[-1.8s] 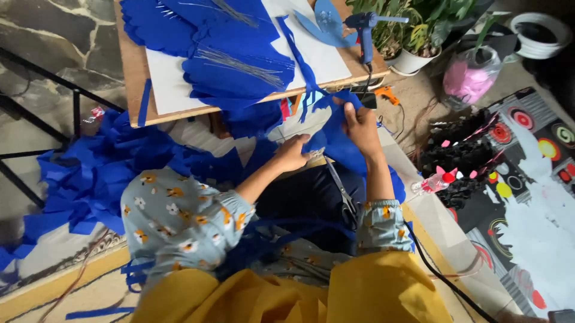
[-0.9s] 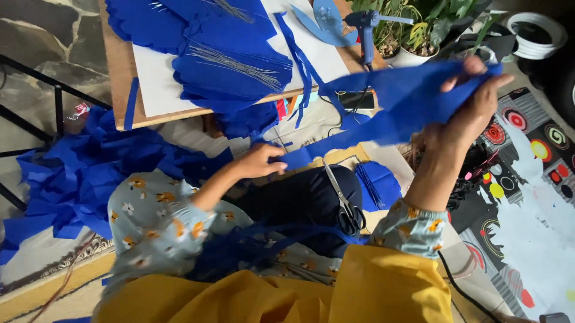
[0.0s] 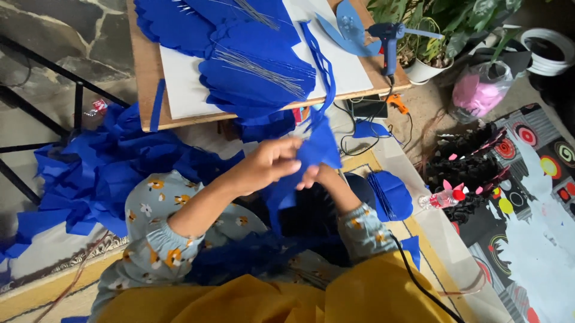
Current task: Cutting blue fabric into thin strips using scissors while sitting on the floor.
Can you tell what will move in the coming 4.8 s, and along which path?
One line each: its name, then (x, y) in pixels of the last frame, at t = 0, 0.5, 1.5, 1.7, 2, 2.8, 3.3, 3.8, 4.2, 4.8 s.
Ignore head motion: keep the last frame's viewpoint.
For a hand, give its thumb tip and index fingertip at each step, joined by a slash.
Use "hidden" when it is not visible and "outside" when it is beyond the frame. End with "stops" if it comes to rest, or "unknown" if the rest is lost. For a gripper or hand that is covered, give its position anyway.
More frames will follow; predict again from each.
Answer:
black-handled scissors: (356, 214) (356, 214) (356, 214) (354, 211) (355, 205) (305, 196) (303, 193) (307, 194) stops
long blue fabric offcut: (310, 157) (314, 133) (304, 155) (306, 147) (298, 147) (297, 144) (298, 144) (303, 149) stops
left hand: (300, 166)/(311, 147) (317, 133)/(313, 94) (302, 154)/(309, 141) (301, 153)/(306, 137) (296, 150)/(298, 131) (297, 155)/(294, 121) (297, 156)/(293, 121) (301, 163)/(299, 126) (303, 167)/(302, 129) (299, 170)/(299, 126)
right hand: (312, 166)/(303, 170) (323, 177)/(317, 158) (363, 221)/(366, 215) (359, 241)/(361, 225) (363, 233)/(365, 214) (310, 238)/(315, 207) (307, 234)/(312, 204) (311, 230)/(316, 210) stops

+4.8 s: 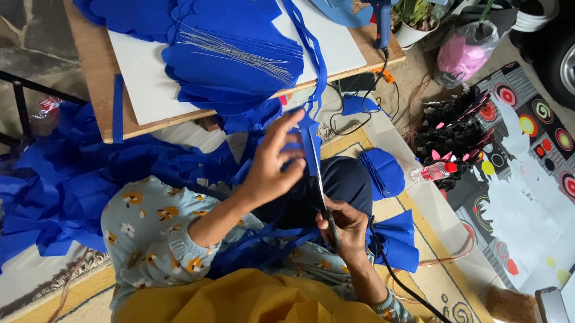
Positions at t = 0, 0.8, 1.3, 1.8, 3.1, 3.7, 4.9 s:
left hand: (305, 162)/(302, 112) (307, 159)/(306, 117) (310, 165)/(312, 120) (312, 172)/(311, 120) (307, 162)/(306, 120) (309, 168)/(308, 120) (298, 157)/(300, 120)

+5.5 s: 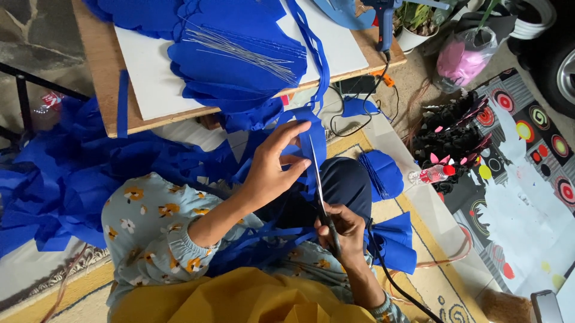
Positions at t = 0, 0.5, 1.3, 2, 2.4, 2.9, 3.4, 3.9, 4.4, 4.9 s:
left hand: (308, 160)/(310, 122) (311, 168)/(314, 123) (314, 176)/(314, 122) (305, 158)/(309, 123) (309, 161)/(312, 125) (309, 169)/(313, 125) (308, 167)/(308, 121) (306, 159)/(308, 126) (309, 163)/(311, 123) (309, 174)/(312, 126)

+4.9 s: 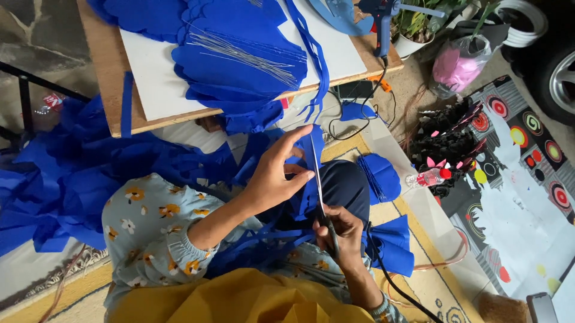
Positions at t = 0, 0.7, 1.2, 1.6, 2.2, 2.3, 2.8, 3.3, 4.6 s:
long blue fabric offcut: (309, 153) (310, 151) (303, 140) (312, 142) (316, 145) (316, 145) (311, 148) (307, 145) (310, 155)
left hand: (308, 176)/(311, 129) (312, 183)/(313, 127) (299, 160)/(299, 123) (306, 169)/(308, 130) (311, 178)/(313, 131) (312, 180)/(313, 131) (300, 168)/(307, 126) (302, 164)/(305, 129) (311, 174)/(310, 129)

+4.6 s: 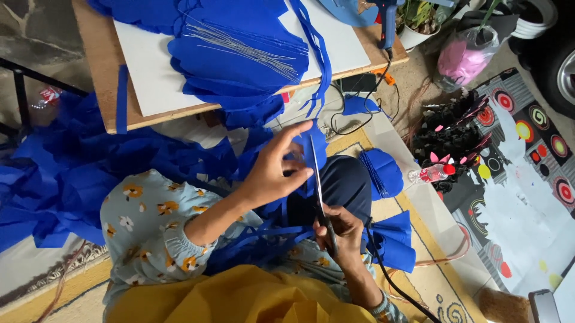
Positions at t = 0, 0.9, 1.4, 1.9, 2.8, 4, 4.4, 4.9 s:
black-handled scissors: (320, 199) (320, 200) (321, 197) (319, 199) (319, 200) (321, 198) (326, 198) (331, 202)
left hand: (311, 170)/(311, 124) (306, 162)/(312, 123) (308, 170)/(311, 124) (301, 169)/(310, 123) (306, 165)/(307, 123) (310, 180)/(308, 124) (305, 161)/(296, 113) (285, 146)/(286, 111)
right hand: (316, 230)/(319, 209) (317, 231)/(319, 211) (318, 227)/(319, 208) (319, 230)/(316, 210) (317, 231)/(318, 211) (317, 227)/(319, 210) (323, 226)/(325, 208) (333, 238)/(334, 211)

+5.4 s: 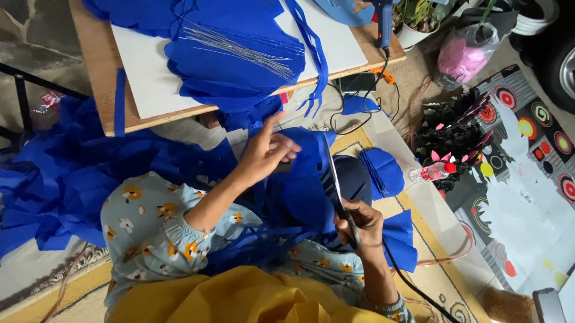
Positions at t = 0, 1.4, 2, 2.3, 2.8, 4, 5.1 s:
black-handled scissors: (339, 194) (317, 199) stops
long blue fabric offcut: (304, 170) (299, 151) (299, 154) (300, 154) (300, 146) stops
left hand: (289, 145)/(284, 112) (298, 154)/(300, 124) (301, 153)/(301, 124) (303, 157)/(304, 125) (305, 165)/(306, 124) (304, 156)/(300, 122) (304, 157)/(301, 120)
right hand: (340, 223)/(340, 202) (316, 228)/(319, 210) (314, 228)/(318, 209) (315, 225)/(318, 207) (316, 222)/(318, 207) (316, 227)/(318, 207) (319, 226)/(318, 208)

